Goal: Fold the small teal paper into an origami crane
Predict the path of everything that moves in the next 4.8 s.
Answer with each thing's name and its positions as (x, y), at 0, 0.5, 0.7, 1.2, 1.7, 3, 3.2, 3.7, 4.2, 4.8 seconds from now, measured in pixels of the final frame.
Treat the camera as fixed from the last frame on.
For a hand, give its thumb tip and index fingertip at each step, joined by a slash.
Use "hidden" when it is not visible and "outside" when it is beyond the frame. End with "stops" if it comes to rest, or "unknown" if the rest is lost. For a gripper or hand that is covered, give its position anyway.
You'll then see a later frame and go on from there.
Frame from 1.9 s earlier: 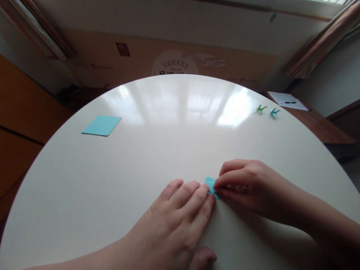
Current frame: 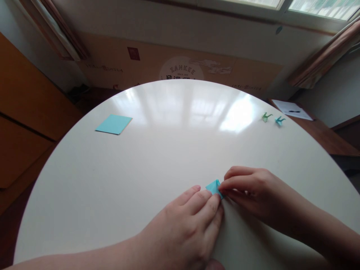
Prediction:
small folded teal paper: (215, 189) (217, 190) (219, 193) (217, 196) (218, 197) (217, 198) (216, 199) (222, 211) (222, 210) (217, 204)
left hand: (228, 267)/(223, 210) (227, 260)/(225, 212) (228, 258)/(227, 216) (219, 228)/(222, 210) (215, 212)/(224, 203) (212, 213)/(220, 201) (211, 207)/(221, 201) (219, 231)/(223, 222) (223, 251)/(228, 235) (205, 194)/(209, 194)
right hand: (229, 192)/(220, 200) (229, 183)/(219, 181) (228, 183)/(220, 181) (233, 183)/(223, 184) (230, 196)/(224, 199) (230, 201)/(225, 203) (229, 201)/(223, 204) (228, 188)/(223, 190) (233, 218)/(237, 221) (226, 206)/(219, 209)

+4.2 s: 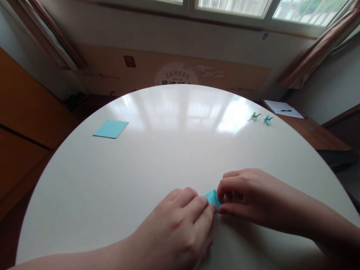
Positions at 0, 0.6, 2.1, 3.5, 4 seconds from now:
small folded teal paper: (213, 200) (208, 195) (204, 192) (203, 189) (204, 189)
left hand: (212, 234)/(217, 221) (197, 186)/(201, 187) (199, 214)/(206, 207) (194, 218)/(206, 204) (193, 219)/(204, 207)
right hand: (223, 207)/(227, 210) (216, 196)/(210, 199) (213, 196)/(206, 200) (210, 187)/(201, 192) (211, 183)/(203, 188)

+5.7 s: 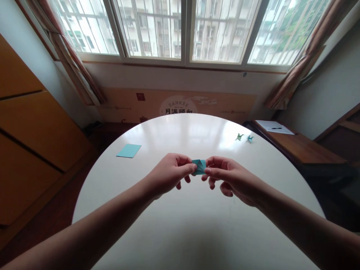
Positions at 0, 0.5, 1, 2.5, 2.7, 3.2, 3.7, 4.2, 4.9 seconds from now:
small folded teal paper: (199, 167) (196, 162) (199, 171) (207, 170) (206, 170) (205, 170) (202, 170) (204, 166) (205, 170)
left hand: (199, 168)/(195, 176) (198, 164)/(194, 173) (200, 173)/(195, 178) (199, 171)/(200, 166) (202, 173)/(202, 173) (202, 172)/(202, 179) (197, 174)/(197, 176) (199, 168)/(196, 175) (201, 168)/(202, 164)
right hand: (203, 171)/(205, 172) (196, 166)/(202, 174) (197, 171)/(203, 177) (205, 168)/(206, 156) (203, 170)/(206, 156) (203, 169)/(205, 174) (203, 169)/(206, 173) (202, 167)/(204, 169) (202, 172)/(203, 177)

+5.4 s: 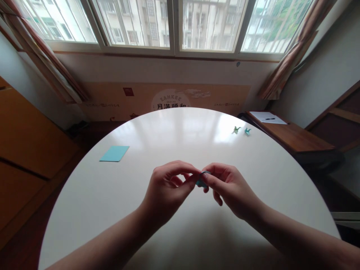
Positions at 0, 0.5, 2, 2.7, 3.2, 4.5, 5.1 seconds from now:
small folded teal paper: (201, 180) (201, 179) (198, 180) (197, 184) (199, 192) stops
left hand: (197, 178)/(202, 178) (197, 178)/(203, 177) (198, 174)/(199, 179) (197, 177)/(197, 183) (200, 186)/(199, 190) (199, 184)/(196, 188) (199, 188)/(196, 189)
right hand: (200, 175)/(198, 182) (202, 174)/(197, 179) (199, 176)/(196, 181) (198, 181)/(201, 183) (200, 186)/(203, 189) (204, 189)/(204, 190) (207, 192)/(206, 191)

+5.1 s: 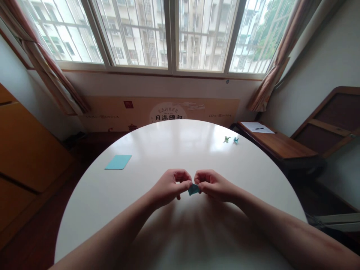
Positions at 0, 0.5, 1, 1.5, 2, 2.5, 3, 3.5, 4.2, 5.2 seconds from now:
small folded teal paper: (194, 188) (194, 190) (195, 191) (195, 191) (193, 186) (192, 179) (190, 178) (192, 177) (193, 175) (188, 177)
left hand: (194, 186)/(192, 187) (189, 188)/(188, 190) (192, 188)/(192, 190) (195, 189)/(194, 192) (193, 181)/(192, 187) (189, 181)/(193, 176) (190, 171)/(189, 175) (188, 176)/(189, 176) (188, 176)/(191, 175) (192, 178)/(193, 178)
right hand: (200, 190)/(200, 189) (199, 191)/(198, 190) (199, 191)/(199, 191) (197, 190)/(197, 191) (193, 181)/(194, 185) (193, 176)/(192, 179) (191, 177)/(192, 179) (194, 174)/(194, 176) (195, 172)/(195, 174) (193, 175)/(189, 174)

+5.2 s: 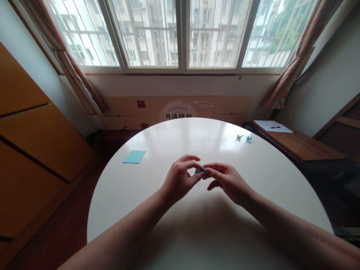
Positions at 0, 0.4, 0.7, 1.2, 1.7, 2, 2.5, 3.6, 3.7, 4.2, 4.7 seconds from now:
left hand: (204, 174)/(205, 174) (203, 172)/(206, 174) (203, 173)/(205, 173) (207, 176)/(208, 168) (208, 177)/(206, 165) (207, 177)/(207, 166) (209, 177)/(209, 167) (205, 166)/(203, 166) (204, 166)/(202, 166) (204, 167)/(193, 169) (203, 164)/(202, 170)
right hand: (206, 170)/(201, 170) (205, 172)/(201, 169) (206, 173)/(202, 169) (208, 171)/(207, 164) (208, 172)/(208, 170) (209, 171)/(208, 170) (209, 170)/(209, 170) (209, 169)/(205, 168) (208, 170)/(205, 169) (205, 172)/(203, 172) (206, 172)/(203, 169)

